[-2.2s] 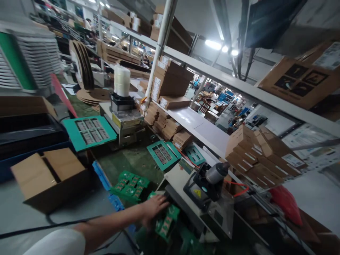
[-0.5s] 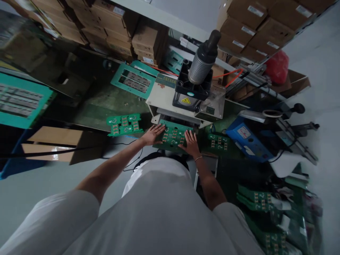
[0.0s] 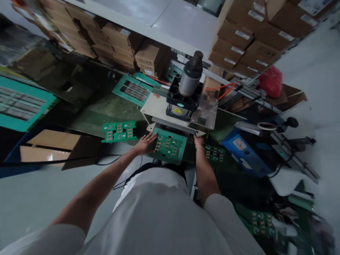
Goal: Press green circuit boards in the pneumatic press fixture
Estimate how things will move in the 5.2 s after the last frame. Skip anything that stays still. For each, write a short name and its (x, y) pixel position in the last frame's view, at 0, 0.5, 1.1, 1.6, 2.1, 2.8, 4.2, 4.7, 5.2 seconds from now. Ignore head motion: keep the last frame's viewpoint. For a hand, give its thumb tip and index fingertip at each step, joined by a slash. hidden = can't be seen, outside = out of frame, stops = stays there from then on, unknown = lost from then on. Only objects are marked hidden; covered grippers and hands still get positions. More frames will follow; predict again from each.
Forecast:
green circuit board panel: (167, 145) (171, 134) hidden hidden hidden (170, 147) (119, 130) stops
green circuit board panel: (214, 152) (214, 150) (212, 149) (203, 150) (200, 151) (195, 153) (167, 145) stops
left hand: (154, 149)/(157, 136) (158, 146)/(157, 132) (154, 141)/(156, 130) (154, 137)/(157, 129) (154, 137)/(158, 129) (162, 155)/(170, 141) (153, 150)/(158, 135) stops
right hand: (194, 133)/(194, 134) (214, 152)/(217, 154) (213, 152)/(212, 155) (200, 151)/(200, 154) unknown

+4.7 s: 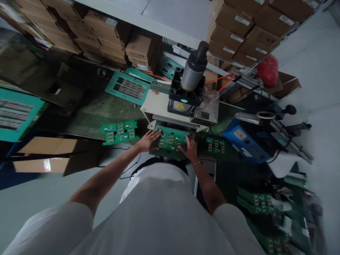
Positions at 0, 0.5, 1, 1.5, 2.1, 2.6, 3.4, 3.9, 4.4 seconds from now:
green circuit board panel: (170, 141) (170, 141) (173, 127) hidden hidden hidden (171, 144) (124, 130) (117, 131)
green circuit board panel: (215, 145) (215, 145) (217, 143) (217, 144) (207, 144) (200, 144) (199, 145) (179, 144) (168, 142)
left hand: (158, 148)/(161, 134) (157, 147)/(159, 133) (162, 139)/(157, 129) (161, 141)/(159, 134) (158, 134)/(160, 128) (163, 136)/(166, 129) (167, 153)/(173, 137) (123, 142)/(124, 126) (144, 143)/(146, 129)

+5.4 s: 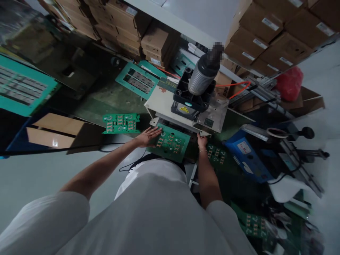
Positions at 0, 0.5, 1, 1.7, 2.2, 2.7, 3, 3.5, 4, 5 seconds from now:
green circuit board panel: (170, 140) (172, 134) hidden hidden hidden (174, 139) (171, 144) (122, 123) stops
green circuit board panel: (216, 154) (216, 154) (215, 152) (208, 152) (200, 151) (197, 151) (198, 152) (179, 147) (169, 142) (169, 142)
left hand: (155, 146)/(161, 132) (157, 137)/(160, 128) (158, 139)/(161, 131) (162, 136)/(165, 130) (163, 135)/(167, 129) (166, 144)/(173, 133) (165, 151)/(175, 138) (123, 131)/(127, 115) (148, 142)/(154, 128) (155, 145)/(160, 130)
right hand: (197, 131)/(198, 134) (210, 144)/(211, 143) (214, 153)/(216, 156) (206, 155)/(208, 158) (198, 153)/(200, 158) (196, 153)/(199, 157) (197, 154)/(199, 158) (177, 147)/(182, 150) (168, 143)/(176, 143) (197, 132)/(196, 135)

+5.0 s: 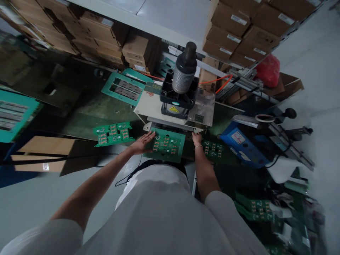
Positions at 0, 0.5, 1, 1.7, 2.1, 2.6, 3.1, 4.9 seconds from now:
green circuit board panel: (166, 144) (167, 133) hidden hidden hidden (168, 139) (163, 141) (111, 132)
green circuit board panel: (212, 149) (213, 146) (213, 147) (203, 148) (197, 147) (195, 148) (193, 147) (165, 144)
left hand: (152, 150)/(155, 134) (153, 138)/(150, 126) (154, 142)/(153, 131) (157, 139)/(158, 131) (159, 137)/(160, 130) (163, 149)/(169, 136) (155, 152)/(162, 133) (152, 149)/(155, 136)
right hand: (191, 130)/(191, 133) (211, 146)/(214, 148) (213, 148)/(215, 151) (201, 150)/(203, 153) (196, 148)/(198, 151) (194, 149)/(197, 152) (193, 148)/(195, 152) (191, 130)/(192, 131)

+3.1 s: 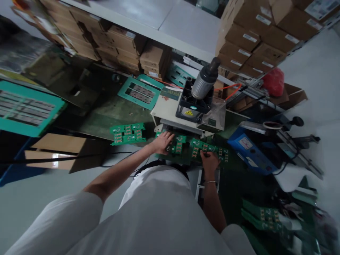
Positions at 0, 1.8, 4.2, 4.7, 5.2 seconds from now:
green circuit board panel: (172, 143) (124, 132) stops
green circuit board panel: (203, 149) (175, 146) (176, 137) (174, 149) (146, 135)
green circuit board panel: (221, 154) (221, 154) hidden hidden (194, 152)
left hand: (166, 153)/(174, 135) (162, 150)/(165, 137) (170, 148)/(176, 136) (174, 157)/(178, 145) (139, 146)/(142, 129)
right hand: (203, 151)/(205, 155) (199, 134)/(200, 135) unknown

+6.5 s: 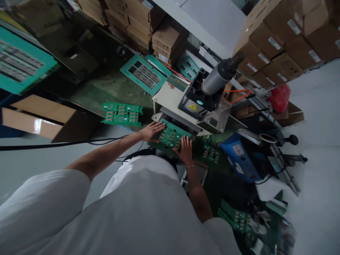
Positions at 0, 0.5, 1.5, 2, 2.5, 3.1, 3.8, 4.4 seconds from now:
green circuit board panel: (172, 137) (170, 138) hidden hidden hidden (177, 126) (174, 140) (124, 113)
green circuit board panel: (211, 153) (211, 153) (210, 152) (210, 151) (206, 150) (203, 150) (203, 150) (176, 140)
left hand: (158, 142)/(164, 127) (157, 141)/(162, 127) (160, 137)/(162, 125) (160, 135)/(162, 125) (166, 131)/(168, 124) (171, 133)/(174, 125) (165, 147)/(178, 135) (128, 121)/(128, 107)
right hand: (174, 147)/(181, 138) (198, 131)/(197, 133) (210, 153)/(211, 156) (211, 153)/(212, 156) (204, 152)/(204, 155) (201, 151)/(202, 154) (201, 151)/(202, 155) (174, 142)/(178, 145)

